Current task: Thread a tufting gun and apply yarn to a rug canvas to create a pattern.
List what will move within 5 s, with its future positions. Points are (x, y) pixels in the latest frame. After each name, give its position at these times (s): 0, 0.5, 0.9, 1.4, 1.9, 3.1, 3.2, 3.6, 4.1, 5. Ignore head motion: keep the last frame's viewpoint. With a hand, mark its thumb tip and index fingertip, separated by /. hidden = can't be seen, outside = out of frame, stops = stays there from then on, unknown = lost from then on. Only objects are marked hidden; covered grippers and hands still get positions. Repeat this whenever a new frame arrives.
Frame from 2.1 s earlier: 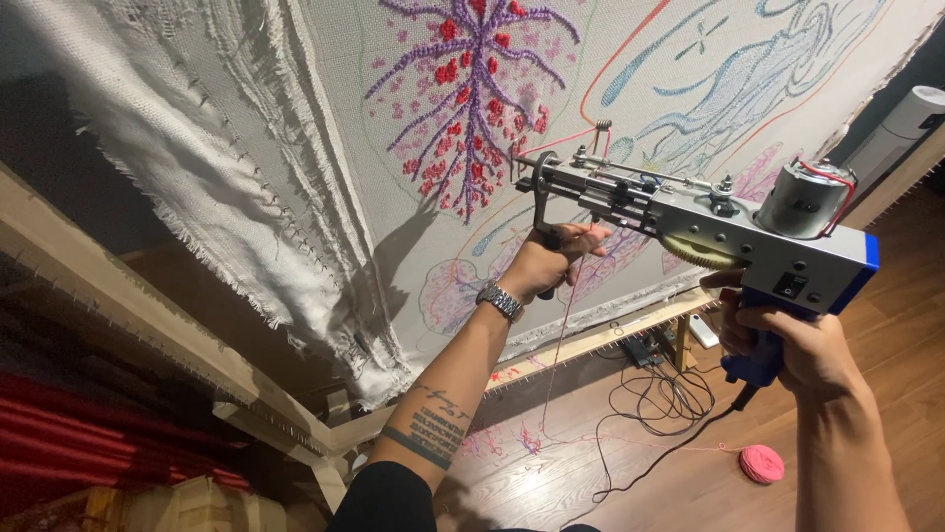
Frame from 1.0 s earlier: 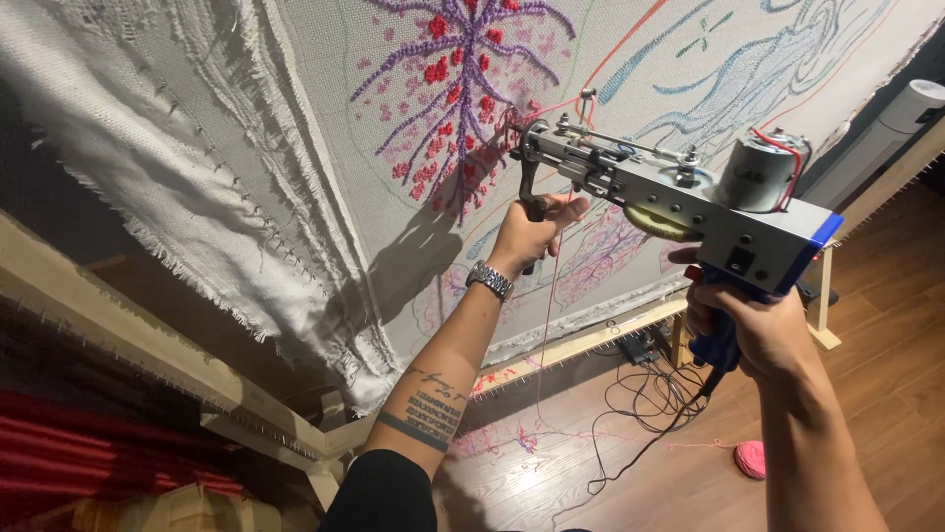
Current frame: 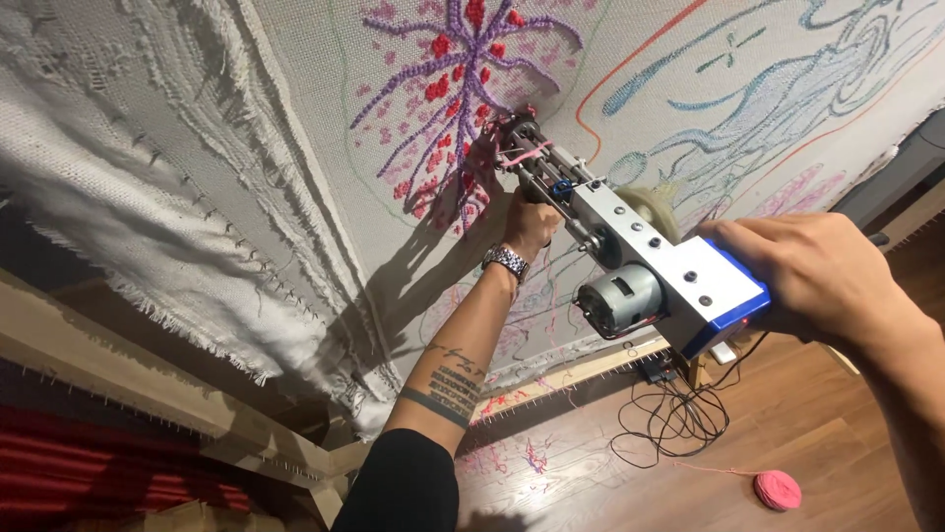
silver and blue tufting gun: (642, 248) (623, 244) (651, 234) (662, 239) (742, 266) (780, 283) (776, 282) (750, 280) (735, 270) (720, 257)
pink yarn strand: (543, 288) (542, 278) (550, 276) (557, 281) (578, 296) (624, 294) (625, 293) (608, 296) (589, 299) (582, 299)
left hand: (552, 216)/(549, 207) (548, 202)/(550, 211) (564, 196)/(561, 193) (584, 203)/(571, 200) (603, 238)/(607, 239) (495, 139)/(500, 134) (488, 140)/(491, 135) (527, 198)/(518, 211) (606, 250)/(611, 244) (607, 255)/(604, 248)
right hand: (725, 304)/(708, 224) (672, 316)/(686, 309) (652, 324)/(645, 292) (652, 324)/(653, 338) (750, 358)/(747, 339) (763, 376)/(750, 326) (765, 379)/(750, 331) (745, 382)/(727, 316) (733, 371)/(719, 311) (718, 360)/(702, 297)

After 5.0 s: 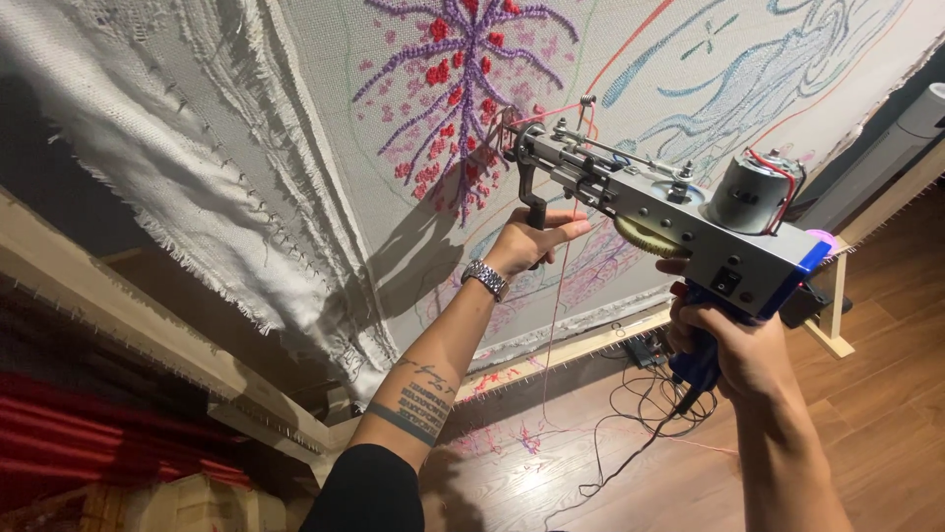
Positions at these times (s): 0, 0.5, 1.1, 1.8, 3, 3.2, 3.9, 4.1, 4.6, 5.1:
silver and blue tufting gun: (687, 225) (613, 201) (631, 199) (737, 221) (728, 229) (727, 227) (711, 216) (696, 206) (642, 198) (639, 195)
pink yarn strand: (563, 273) (528, 250) (538, 252) (576, 266) (572, 278) (572, 279) (572, 273) (571, 265) (550, 247) (555, 239)
left hand: (584, 230)/(582, 225) (547, 185)/(540, 182) (558, 182)/(549, 169) (599, 208)/(606, 208) (589, 218)/(600, 219) (591, 226)/(598, 230) (589, 221)/(589, 224) (583, 217)/(582, 215) (560, 186)/(556, 185) (555, 176)/(552, 172)
right hand: (685, 319)/(670, 261) (606, 276)/(611, 274) (616, 272)/(618, 251) (736, 320)/(717, 256) (735, 318)/(720, 289) (735, 321)/(709, 278) (711, 308)/(685, 270) (696, 299)/(675, 263) (624, 285)/(627, 262) (616, 270)/(623, 262)

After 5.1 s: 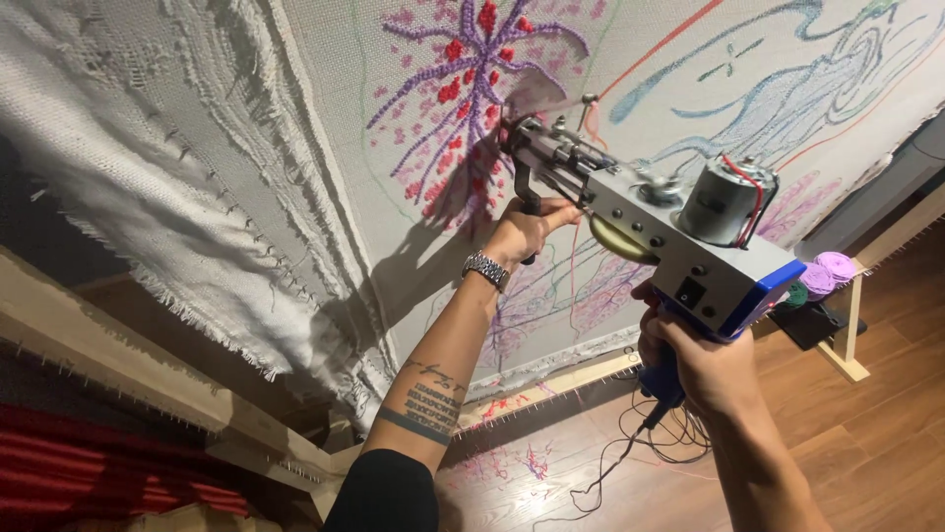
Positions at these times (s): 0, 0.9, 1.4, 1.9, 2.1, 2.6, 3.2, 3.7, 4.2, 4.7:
silver and blue tufting gun: (664, 236) (769, 258) (779, 262) (746, 260) (731, 250) (666, 226) (690, 233) (769, 257) (807, 276) (787, 281)
pink yarn strand: (571, 273) (599, 302) (605, 305) (589, 307) (586, 306) (557, 273) (579, 281) (599, 300) (631, 295) (621, 305)
left hand: (573, 210)/(569, 205) (618, 252)/(623, 250) (619, 264)/(615, 264) (610, 264)/(609, 259) (606, 259)/(604, 253) (584, 214)/(574, 205) (595, 216)/(596, 209) (619, 243)/(623, 246) (519, 173)/(531, 188) (557, 241)/(552, 237)
right hand: (644, 320)/(652, 312) (776, 363)/(744, 320) (778, 377)/(752, 316) (747, 361)/(718, 314) (731, 350)/(704, 303) (680, 324)/(671, 287) (689, 324)/(679, 283) (780, 363)/(766, 326) (792, 383)/(769, 337) (787, 382)/(750, 318)

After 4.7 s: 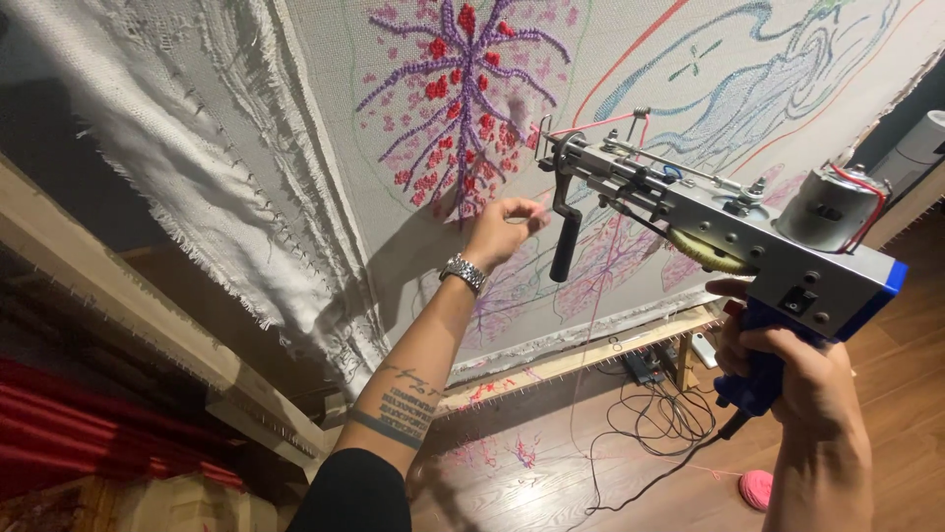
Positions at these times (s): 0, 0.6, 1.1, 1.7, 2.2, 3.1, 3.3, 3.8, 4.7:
silver and blue tufting gun: (753, 245) (735, 249) (744, 255) (742, 246) (773, 267) (731, 297) (707, 293) (681, 300) (624, 261)
pink yarn strand: (604, 273) (580, 288) (580, 298) (585, 287) (598, 283) (590, 307) (565, 314) (546, 327) (505, 303)
left hand: (548, 221)/(543, 217) (596, 230)/(605, 235) (600, 255)/(601, 258) (617, 231)/(614, 230) (589, 233)/(581, 210) (481, 182)/(507, 198) (543, 277)/(546, 254) (555, 279)/(563, 277) (498, 240)/(512, 250)
right hand: (752, 337)/(722, 282) (749, 341)/(724, 293) (750, 349)/(728, 310) (741, 334)/(713, 295) (766, 360)/(758, 323) (741, 383)/(725, 328) (708, 382)/(701, 349) (685, 390)/(672, 353) (628, 360)/(600, 309)

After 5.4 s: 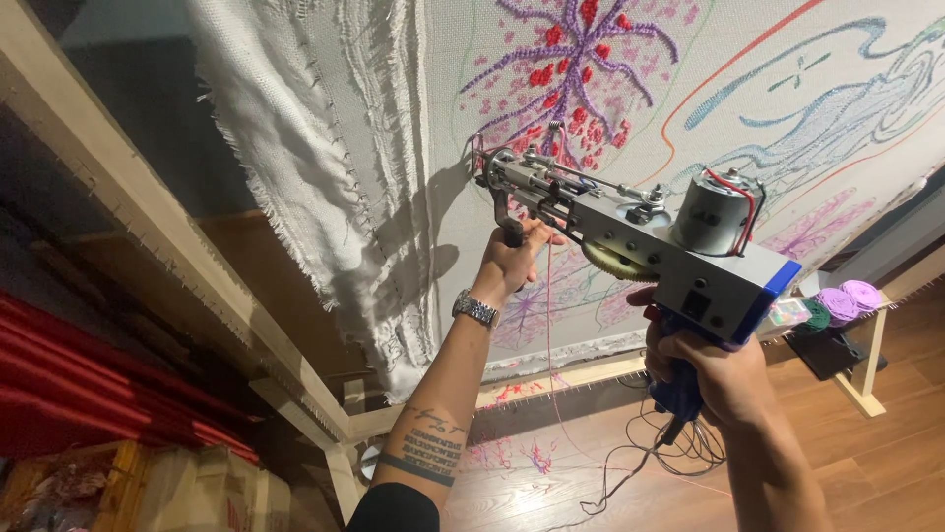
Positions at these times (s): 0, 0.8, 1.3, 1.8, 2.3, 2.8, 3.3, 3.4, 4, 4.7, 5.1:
silver and blue tufting gun: (667, 256) (610, 232) (636, 233) (726, 239) (692, 240) (677, 236) (624, 222) (623, 220) (631, 219) (719, 238) (776, 256)
pink yarn strand: (549, 293) (548, 285) (568, 279) (565, 287) (558, 293) (555, 292) (536, 271) (534, 269) (553, 272) (590, 282) (611, 287)
left hand: (546, 228)/(558, 240) (524, 206)/(526, 219) (549, 210)/(539, 204) (586, 231)/(592, 233) (576, 243)/(574, 245) (570, 239)/(570, 238) (549, 212)/(539, 207) (544, 209)/(538, 206) (546, 207)/(550, 209) (594, 234)/(590, 219) (625, 235)/(626, 229)
right hand: (669, 355)/(644, 298) (606, 321)/(602, 302) (631, 321)/(621, 285) (736, 334)/(693, 284) (705, 341)/(669, 289) (690, 334)/(655, 285) (628, 318)/(617, 286) (627, 316)/(615, 283) (633, 313)/(618, 277) (725, 342)/(695, 291) (773, 355)/(734, 302)

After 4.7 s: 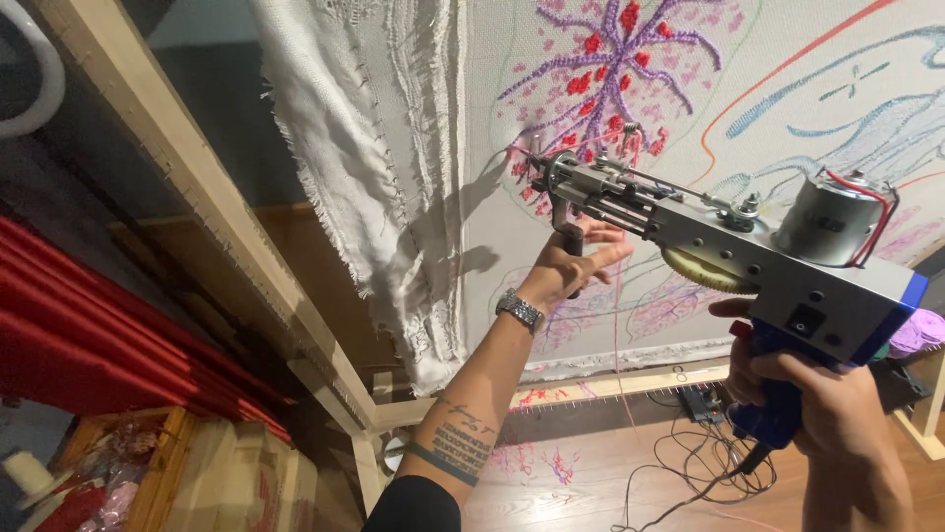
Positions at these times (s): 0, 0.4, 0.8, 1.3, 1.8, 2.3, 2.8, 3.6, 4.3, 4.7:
silver and blue tufting gun: (753, 263) (812, 284) (780, 279) (747, 264) (726, 255) (673, 240) (643, 240) (756, 258) (723, 253) (704, 247)
pink yarn strand: (616, 299) (638, 304) (628, 309) (600, 308) (594, 307) (587, 289) (589, 288) (618, 295) (599, 308) (596, 303)
left hand: (624, 251)/(620, 236) (655, 253)/(656, 248) (637, 263)/(641, 256) (616, 267)/(610, 268) (607, 271)/(603, 264) (593, 234)/(592, 231) (575, 228)/(570, 219) (619, 246)/(623, 244) (606, 265)/(604, 261) (599, 256)/(598, 252)
right hand: (754, 368)/(725, 314) (804, 385)/(766, 329) (782, 379)/(747, 339) (758, 364)/(716, 311) (737, 356)/(697, 302) (676, 340)/(661, 296) (643, 337)/(639, 314) (761, 360)/(723, 310) (738, 358)/(695, 301) (717, 349)/(680, 300)

